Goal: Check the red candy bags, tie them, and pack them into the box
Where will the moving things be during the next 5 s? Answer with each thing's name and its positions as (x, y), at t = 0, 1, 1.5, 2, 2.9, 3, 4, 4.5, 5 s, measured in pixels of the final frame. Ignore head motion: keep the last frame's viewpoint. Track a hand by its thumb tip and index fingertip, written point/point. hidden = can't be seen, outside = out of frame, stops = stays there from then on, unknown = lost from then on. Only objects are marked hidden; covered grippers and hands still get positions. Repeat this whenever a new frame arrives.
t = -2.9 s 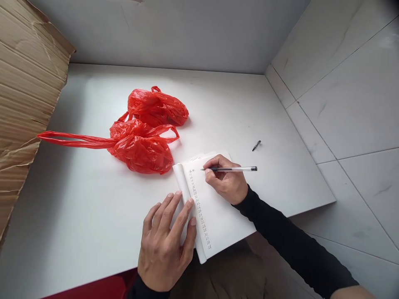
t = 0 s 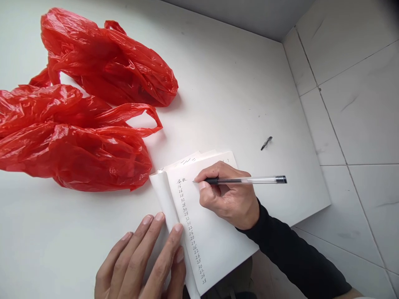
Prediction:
black and clear pen: (240, 180) (239, 177) (239, 178) (239, 179) (241, 178) (240, 178) (250, 148) (269, 129) (259, 144)
left hand: (170, 246)/(177, 229) (173, 248)/(181, 234) (173, 248)/(181, 233) (172, 248)/(181, 230) (171, 248)/(180, 230) (171, 247)/(180, 230) (171, 251)/(181, 236) (188, 258)/(199, 235) unknown
right hand: (203, 186)/(197, 183) (204, 187)/(198, 186) (204, 187)/(197, 186) (205, 189)/(198, 190) (206, 186)/(199, 186) (206, 188)/(199, 188) (235, 161)/(246, 184) (257, 139)/(268, 158) (280, 137)/(278, 136)

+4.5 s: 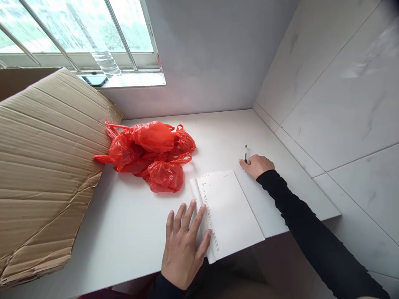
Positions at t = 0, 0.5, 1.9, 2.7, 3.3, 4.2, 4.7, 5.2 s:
red plastic candy bag: (165, 176) (165, 176) (164, 209) (164, 219) (168, 232) (168, 238) (160, 233) (156, 248)
black and clear pen: (246, 155) (244, 167) stops
left hand: (202, 230)/(205, 208) (160, 186)/(128, 166) (142, 211)/(160, 198) (146, 232)/(137, 210) (125, 255)/(122, 234) (126, 261)/(119, 231) (98, 268)/(77, 249) outside/(60, 275)
right hand: (240, 162)/(249, 172) (254, 159)/(255, 159) (174, 216)/(176, 219) (185, 218)/(178, 213) (191, 219)/(181, 222) (182, 222)/(184, 206) (199, 212)/(208, 178) outside/(147, 294)

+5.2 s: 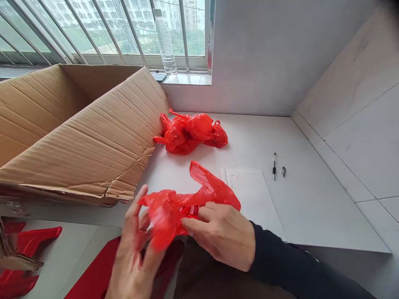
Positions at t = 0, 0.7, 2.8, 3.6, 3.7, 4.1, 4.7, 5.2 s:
red plastic candy bag: (190, 206) (186, 229) (188, 227) (203, 216) (198, 212) (194, 207) (193, 214) (186, 216)
left hand: (165, 227)/(147, 192) (149, 245)/(142, 253) (143, 246)/(128, 257) (153, 229)/(150, 217) (144, 226)/(143, 220) (167, 185)/(166, 179) (200, 192)/(187, 218) (188, 197)/(190, 200)
right hand: (193, 231)/(188, 228) (210, 215)/(217, 227) (221, 223)/(217, 223) unknown

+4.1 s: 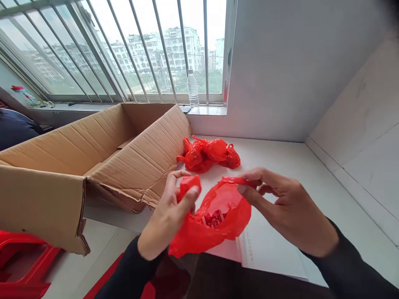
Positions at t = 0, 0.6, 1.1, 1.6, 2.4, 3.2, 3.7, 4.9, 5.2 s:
red plastic candy bag: (211, 220) (211, 226) (202, 228) (209, 225) (200, 224) (200, 229) (135, 185) (130, 131) (130, 131)
left hand: (199, 189)/(196, 186) (221, 196)/(210, 215) (210, 203)/(211, 206) (199, 205)/(212, 191) (201, 221)/(205, 200) (184, 223)/(191, 217) (108, 168)/(111, 171) unknown
right hand: (241, 191)/(234, 187) (216, 188)/(211, 188) (216, 203)/(207, 200) (208, 195)/(205, 198) (208, 213)/(205, 208) (216, 198)/(215, 195) (194, 207)/(192, 199) unknown

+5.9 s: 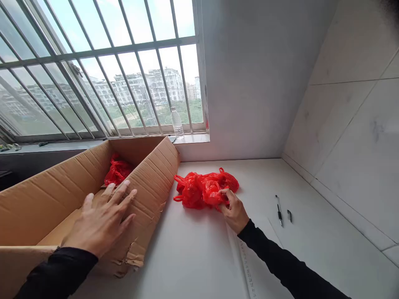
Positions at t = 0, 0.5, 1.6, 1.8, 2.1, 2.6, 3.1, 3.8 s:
red plastic candy bag: (213, 192) (215, 227) (221, 241) (220, 239) (215, 242) (214, 245) (211, 254) (215, 250)
left hand: (133, 209)/(139, 196) (198, 238)/(197, 218) (203, 241)/(203, 238) (193, 243)/(192, 244) (199, 250)/(189, 247) (196, 262)/(195, 248) (197, 266)/(187, 273) (211, 256)/(205, 242)
right hand: (221, 203)/(218, 198) (236, 272)/(227, 239) (244, 232)/(239, 228) (251, 232)/(243, 223) (227, 257)/(234, 271) (234, 256)/(226, 256) (236, 242)/(227, 214) (238, 259)/(225, 234)

